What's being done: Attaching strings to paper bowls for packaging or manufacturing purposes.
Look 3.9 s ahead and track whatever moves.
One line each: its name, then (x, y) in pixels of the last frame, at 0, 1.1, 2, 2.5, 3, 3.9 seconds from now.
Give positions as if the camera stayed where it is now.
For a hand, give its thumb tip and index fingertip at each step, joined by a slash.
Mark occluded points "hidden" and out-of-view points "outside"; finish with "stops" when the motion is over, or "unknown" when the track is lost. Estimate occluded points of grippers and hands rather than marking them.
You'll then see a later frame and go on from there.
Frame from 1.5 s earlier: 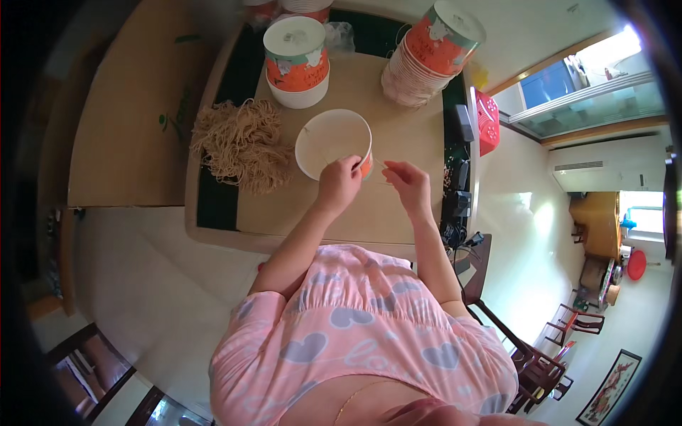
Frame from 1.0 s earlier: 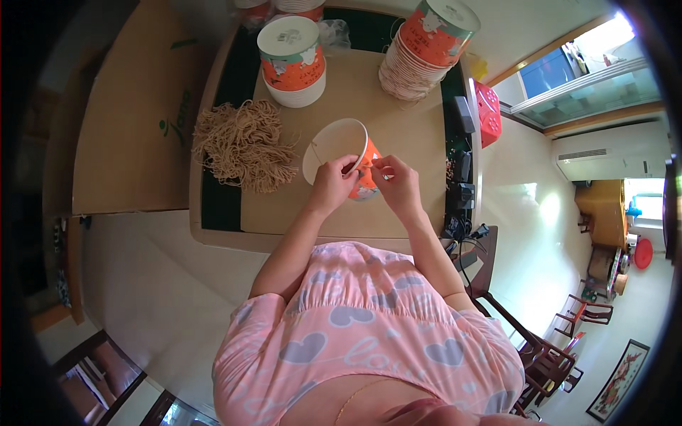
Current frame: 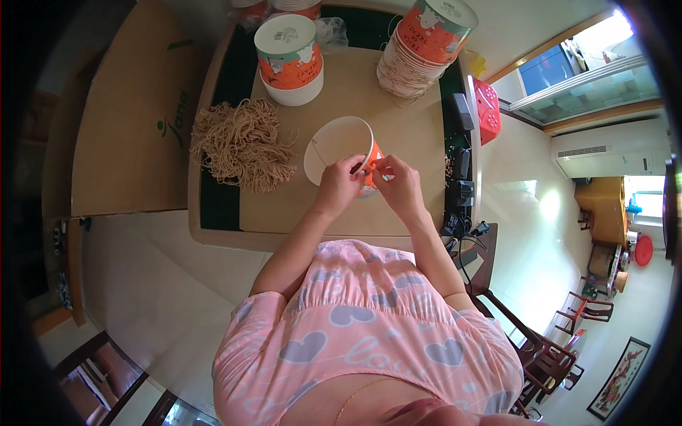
orange and green paper bowl: (342, 157) (354, 166) (363, 178) (364, 175) (361, 172) (358, 171)
tan twine string: (320, 154) (387, 185) (387, 186) (384, 185) (384, 185) (380, 179)
left hand: (361, 172)/(367, 158) (382, 180)/(384, 177) (386, 187)/(386, 190) (389, 187)/(381, 187) (388, 195)/(383, 190) (379, 177)/(382, 181)
right hand: (377, 171)/(380, 167) (395, 181)/(395, 178) (394, 182)/(393, 180) (388, 185)/(390, 183) (390, 185)/(390, 183) (387, 186)/(385, 179)

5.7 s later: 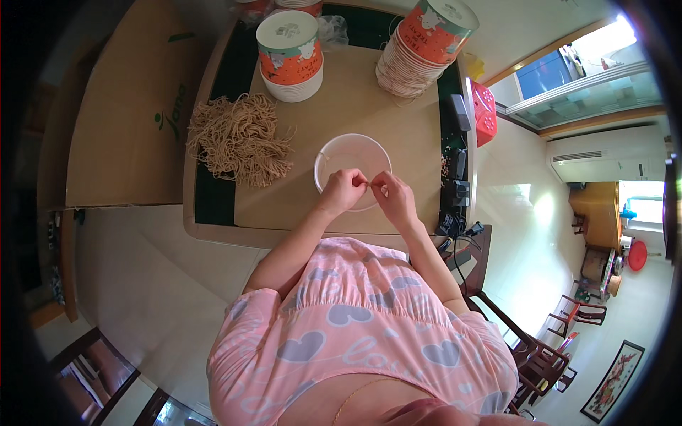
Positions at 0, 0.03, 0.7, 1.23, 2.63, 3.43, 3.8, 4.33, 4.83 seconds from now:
orange and green paper bowl: (353, 171) (353, 172) (348, 179) (351, 185) (352, 186) (349, 185) (344, 187) (344, 187) (350, 201)
tan twine string: (369, 183) (369, 183) (365, 184) (364, 183) (366, 183) (374, 186) (383, 194) (385, 193) (388, 195)
left hand: (365, 184)/(364, 183) (365, 184)/(364, 183) (361, 185)/(360, 184) (362, 185)/(360, 185) (360, 183)/(358, 183) (369, 189)/(367, 187) (379, 195)/(376, 195) (383, 194)/(380, 193) (384, 195)/(382, 196)
right hand: (375, 187)/(377, 181) (375, 187)/(377, 182) (373, 188)/(372, 185) (372, 189)/(371, 184) (373, 190)/(373, 187) (381, 191)/(382, 186) (384, 198)/(388, 195) stops

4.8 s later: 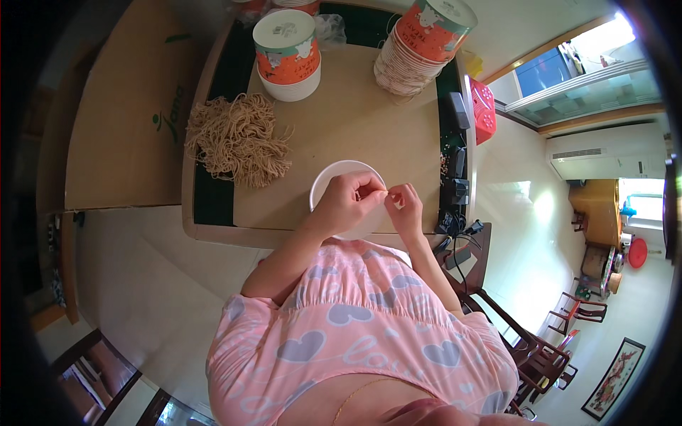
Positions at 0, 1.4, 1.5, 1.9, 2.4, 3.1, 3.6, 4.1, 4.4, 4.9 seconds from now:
orange and green paper bowl: (348, 200) (346, 210) (346, 207) (346, 214) (350, 209) (363, 207) (512, 6) outside (456, 16) (431, 28)
tan twine string: (387, 194) (363, 209) (375, 202) (355, 177) (349, 171) (359, 178) (507, 19) outside (449, 27) (421, 35)
left hand: (382, 194)/(381, 196) (339, 155)/(343, 145) (334, 156)/(336, 145) (337, 179)/(336, 176) (329, 174)/(335, 178) (345, 181)/(349, 176) (305, 172)/(306, 164) (279, 175)/(278, 169) (285, 169)/(285, 162) (282, 129)/(283, 126)
right hand: (388, 198)/(391, 194) (357, 196)/(354, 187) (367, 185)/(365, 186) (381, 176)/(382, 178) (367, 180)/(362, 179) (383, 184)/(374, 177) (554, 25)/(557, 19) outside (503, 16)/(496, 7) (454, 22)/(437, 6)

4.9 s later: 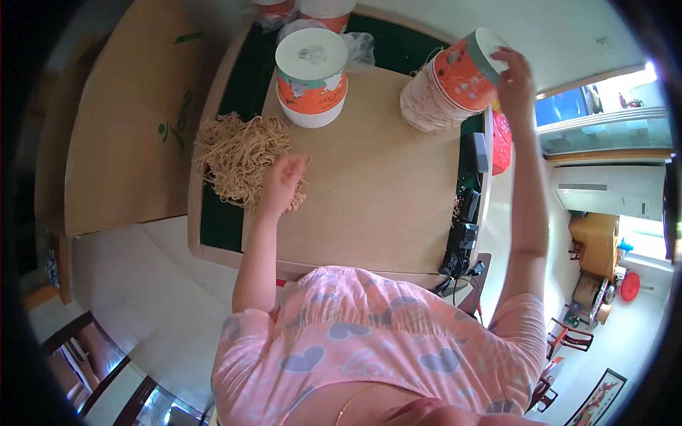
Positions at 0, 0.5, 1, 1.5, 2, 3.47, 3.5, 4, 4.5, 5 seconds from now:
orange and green paper bowl: (311, 69) (307, 64) (309, 63) (389, 228) (388, 224) (388, 224) (388, 224) (388, 224) (391, 224) (391, 214)
tan twine string: hidden hidden hidden hidden (273, 184) (384, 276) (387, 276) (405, 277) (406, 264) (407, 221)
left hand: (299, 165)/(300, 160) (263, 62)/(262, 59) (214, 55)/(244, 50) (322, 210)/(325, 208) (274, 182)/(272, 180) (376, 268)/(373, 276) (381, 269)/(376, 279) (402, 282)/(398, 284) (398, 253)/(399, 245) (389, 229)/(391, 216)
right hand: (501, 74)/(488, 53) (353, 92)/(346, 57) (392, 115)/(366, 62) (416, 206)/(415, 193) (425, 204)/(433, 189) (392, 280)/(396, 278) (395, 280)/(398, 279) (407, 284)/(407, 281) (411, 255)/(411, 254) (405, 223)/(411, 219)

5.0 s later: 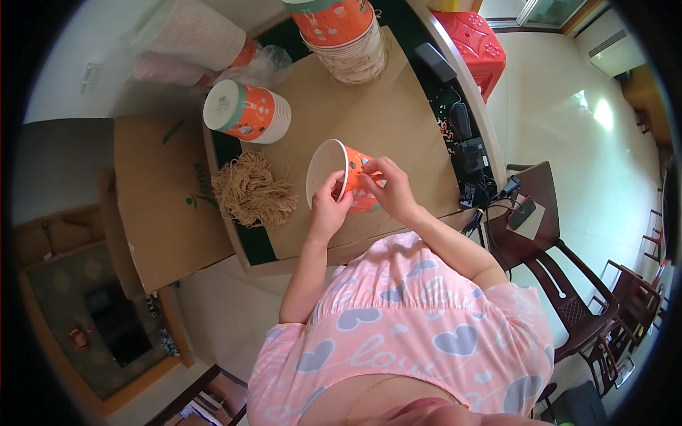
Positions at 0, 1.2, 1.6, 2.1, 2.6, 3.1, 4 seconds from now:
tan twine string: (364, 175) (392, 214) (377, 195) (374, 187) (376, 182) (374, 181) (363, 192)
left hand: (354, 190)/(350, 178) (375, 176)/(375, 177) (375, 172)/(379, 172) (375, 171)/(374, 172) (384, 173)/(386, 170) (378, 185)/(383, 173) (361, 167)/(368, 170)
right hand: (364, 178)/(368, 171) (386, 178)/(385, 173) (367, 216)/(365, 210) (380, 172)/(381, 169) (380, 169)/(382, 165) (379, 163)/(377, 163) (375, 173)/(365, 164)

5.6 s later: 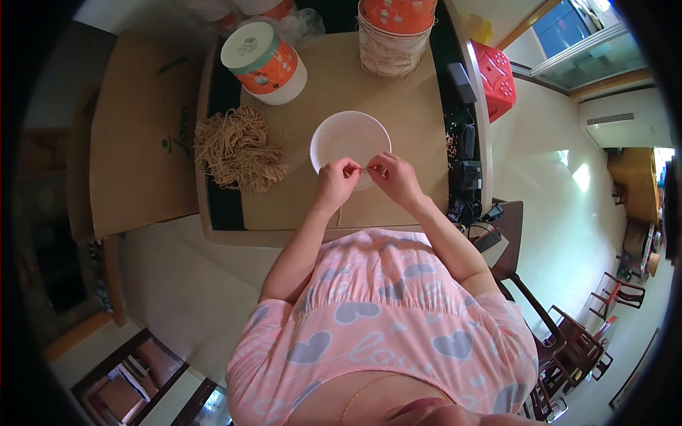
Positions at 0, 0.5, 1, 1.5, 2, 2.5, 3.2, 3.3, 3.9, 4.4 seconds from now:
orange and green paper bowl: (351, 150) (350, 152) (351, 155) (350, 158) (350, 158) (349, 157) (348, 154) (345, 154) (343, 151) (337, 169)
tan twine string: (361, 170) (361, 172) (360, 172) (359, 170) (357, 171) (354, 170) (358, 168) (361, 166) (374, 193) (363, 179)
left hand: (358, 170)/(358, 169) (356, 170)/(355, 169) (356, 170)/(355, 170) (354, 170)/(353, 169) (354, 172)/(352, 172) (347, 170)/(346, 168) (355, 168)/(356, 167) (358, 167)/(357, 165) (374, 209)/(370, 210) (358, 186)/(357, 189)

